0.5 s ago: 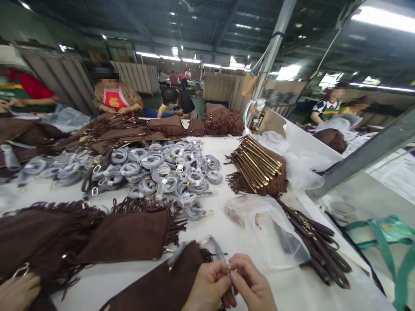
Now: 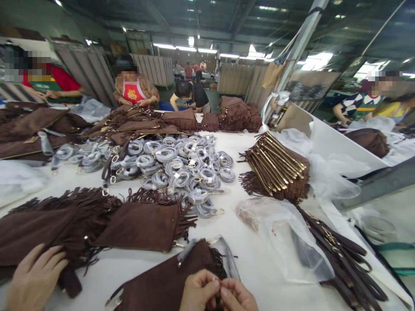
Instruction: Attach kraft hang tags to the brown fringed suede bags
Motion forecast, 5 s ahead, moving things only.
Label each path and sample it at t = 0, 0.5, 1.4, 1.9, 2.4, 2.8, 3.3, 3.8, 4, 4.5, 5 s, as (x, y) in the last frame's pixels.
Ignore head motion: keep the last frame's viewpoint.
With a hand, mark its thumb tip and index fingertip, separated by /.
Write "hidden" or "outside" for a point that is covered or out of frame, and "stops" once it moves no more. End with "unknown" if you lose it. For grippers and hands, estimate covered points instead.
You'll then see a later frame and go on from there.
brown fringed suede bag: (167, 283) (167, 283) (173, 275) (174, 282) (178, 287) (179, 286) (178, 288) (180, 287) stops
kraft hang tag: (243, 289) (218, 293) (220, 282) (221, 282) (221, 288) (221, 287) (221, 288) hidden hidden hidden hidden
left hand: (222, 279)/(217, 289) (214, 260)/(209, 272) (213, 242)/(211, 253) (206, 249)/(210, 245) (208, 254)/(213, 248) (208, 255)/(214, 251) (208, 257)/(214, 249) (210, 257)/(215, 248) (208, 257)/(216, 251) (208, 253)/(212, 254) (213, 254)/(212, 249)

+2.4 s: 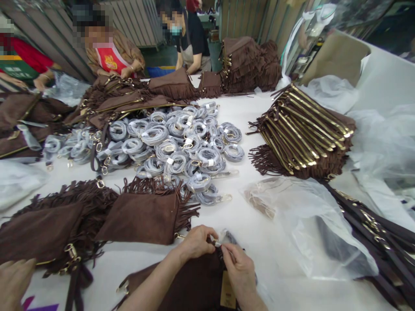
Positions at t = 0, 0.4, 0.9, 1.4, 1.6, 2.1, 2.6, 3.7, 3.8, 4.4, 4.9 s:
brown fringed suede bag: (182, 283) (181, 285) (180, 287) (182, 288) (181, 288) (181, 291) (182, 292) (176, 296) stops
left hand: (212, 249)/(218, 240) (211, 253)/(219, 245) (212, 254)/(219, 242) (213, 256)/(220, 242) (211, 257)/(221, 246) (212, 251)/(216, 251) (216, 254)/(215, 246) (215, 249)/(216, 253) stops
right hand: (224, 247)/(220, 249) (225, 251)/(220, 251) (224, 251)/(218, 250) (222, 251)/(216, 250) (221, 251)/(215, 248) (220, 258)/(215, 256) (222, 260)/(214, 255) (219, 247)/(219, 252) (218, 248)/(219, 252) (217, 249)/(216, 249) (216, 251)/(215, 253)

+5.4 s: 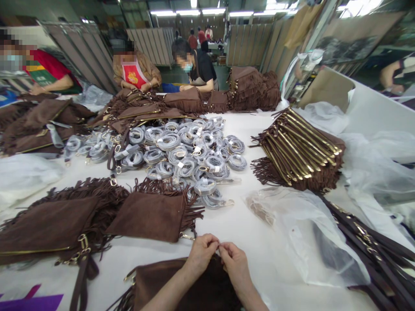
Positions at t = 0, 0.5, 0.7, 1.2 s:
brown fringed suede bag: (184, 286) (185, 287) (184, 288) (182, 296)
kraft hang tag: hidden (236, 281) (234, 282) (228, 286)
left hand: (217, 243)/(219, 248) (217, 249)/(218, 253) (221, 259)/(217, 259) (224, 265)/(220, 269)
right hand: (221, 248)/(217, 251) (225, 258)/(222, 259) (234, 270)/(230, 271) (228, 271)/(231, 281)

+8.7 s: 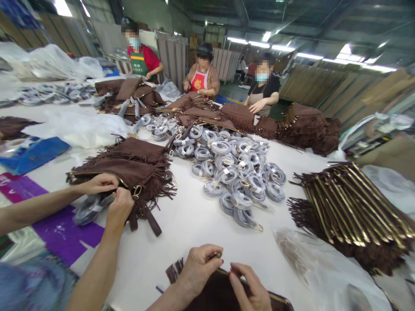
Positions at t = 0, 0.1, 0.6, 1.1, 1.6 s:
left hand: (220, 261)/(225, 256) (220, 264)/(226, 261) (218, 265)/(223, 270) (220, 268)/(220, 261) (213, 268)/(216, 260)
right hand: (232, 276)/(230, 269) (227, 267)/(224, 264) (224, 264)/(219, 269) stops

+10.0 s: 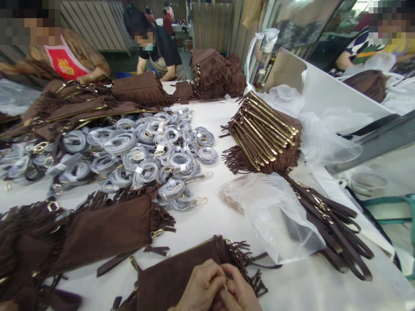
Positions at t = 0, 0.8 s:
left hand: (219, 281)/(223, 288) (223, 243)/(226, 239)
right hand: (219, 287)/(216, 273) (237, 273)/(234, 281)

